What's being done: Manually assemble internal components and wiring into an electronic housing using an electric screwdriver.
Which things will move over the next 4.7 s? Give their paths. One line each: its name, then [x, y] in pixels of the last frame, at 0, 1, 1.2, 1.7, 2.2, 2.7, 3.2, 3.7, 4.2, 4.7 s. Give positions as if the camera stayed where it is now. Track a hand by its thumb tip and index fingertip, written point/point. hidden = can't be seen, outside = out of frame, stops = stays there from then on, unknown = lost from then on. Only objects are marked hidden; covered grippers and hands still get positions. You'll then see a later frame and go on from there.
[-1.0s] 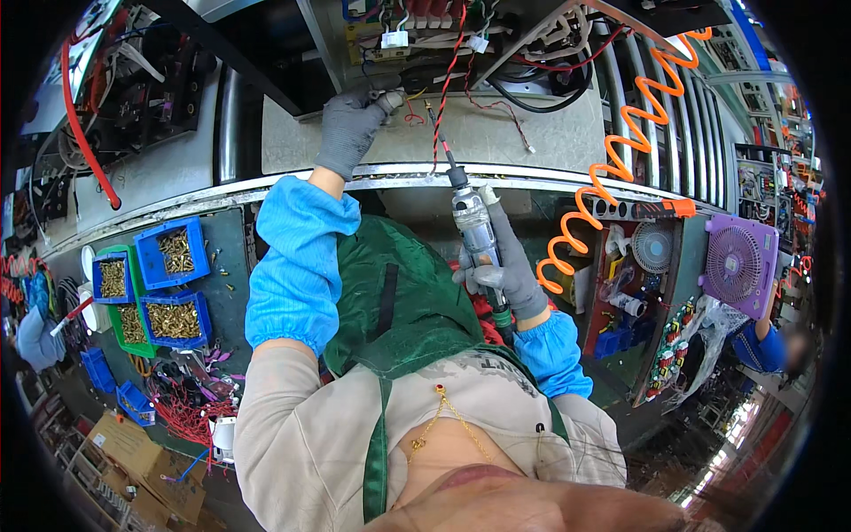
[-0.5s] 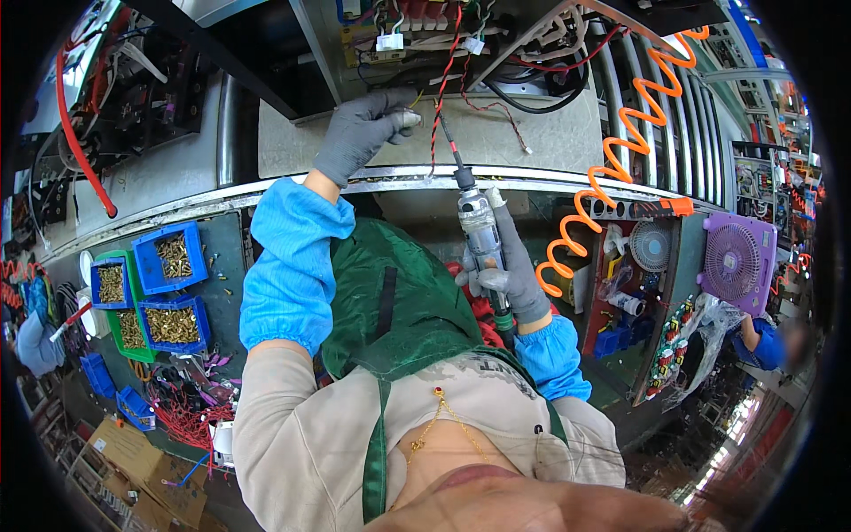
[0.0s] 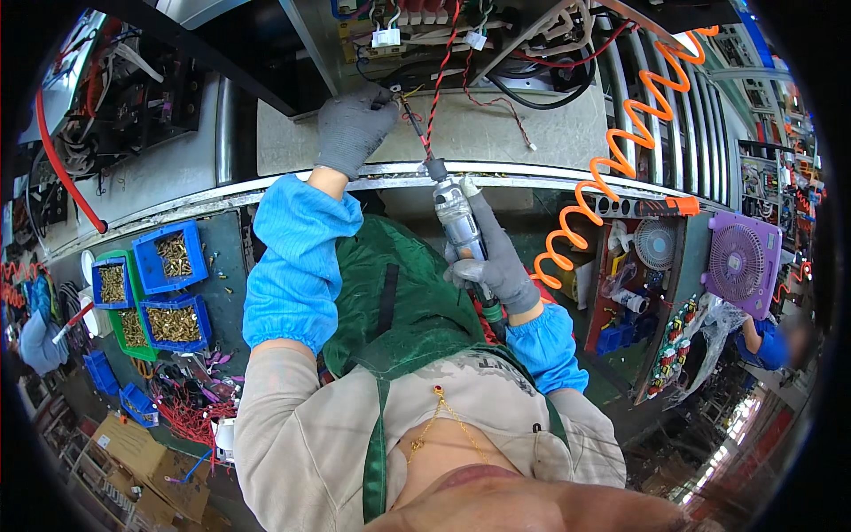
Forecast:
silver power screwdriver: [460, 226] [442, 170] [435, 168] [424, 157] [421, 159] [420, 155] [423, 151] [423, 150] [424, 152] [471, 184]
thin yellow-green wire: [412, 90] [396, 63] hidden hidden hidden hidden hidden hidden hidden [397, 66]
left hand: [394, 107]/[388, 102] [391, 73]/[387, 60] [398, 66]/[390, 59] [393, 64]/[385, 56] [388, 57]/[388, 45] [403, 59]/[386, 50] [409, 63]/[388, 59] [407, 58]/[390, 55] [407, 62]/[384, 54] [375, 93]/[368, 86]
right hand: [460, 273]/[465, 188] [442, 213]/[449, 140] [431, 208]/[443, 138] [414, 199]/[439, 128] [409, 195]/[429, 135] [402, 194]/[428, 128] [403, 196]/[430, 126] [407, 193]/[425, 132] [412, 196]/[432, 133] [473, 207]/[478, 169]

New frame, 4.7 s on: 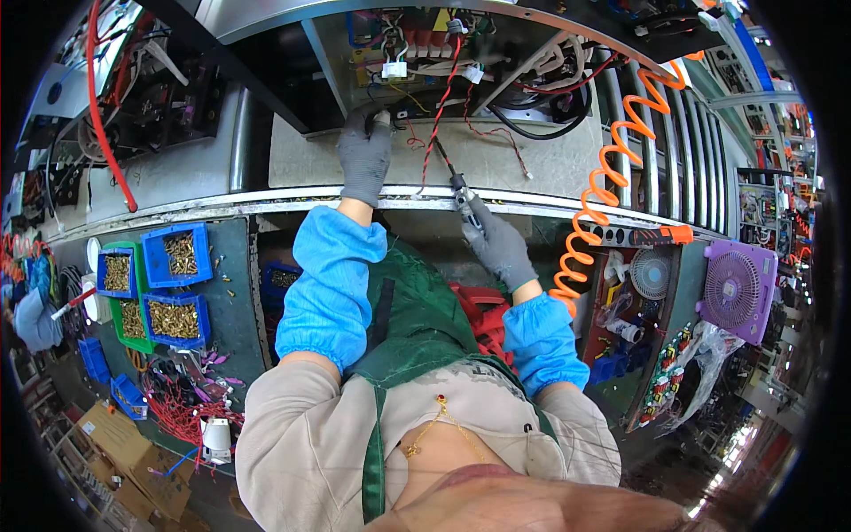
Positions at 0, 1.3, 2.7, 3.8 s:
silver power screwdriver: [468, 209] [499, 178] stops
left hand: [384, 119]/[378, 112] [380, 119]/[371, 108] [395, 81]/[383, 61] [433, 132]/[431, 118]
right hand: [470, 232]/[477, 196] [438, 97]/[443, 96] [469, 87]/[470, 78] [480, 104]/[487, 88]

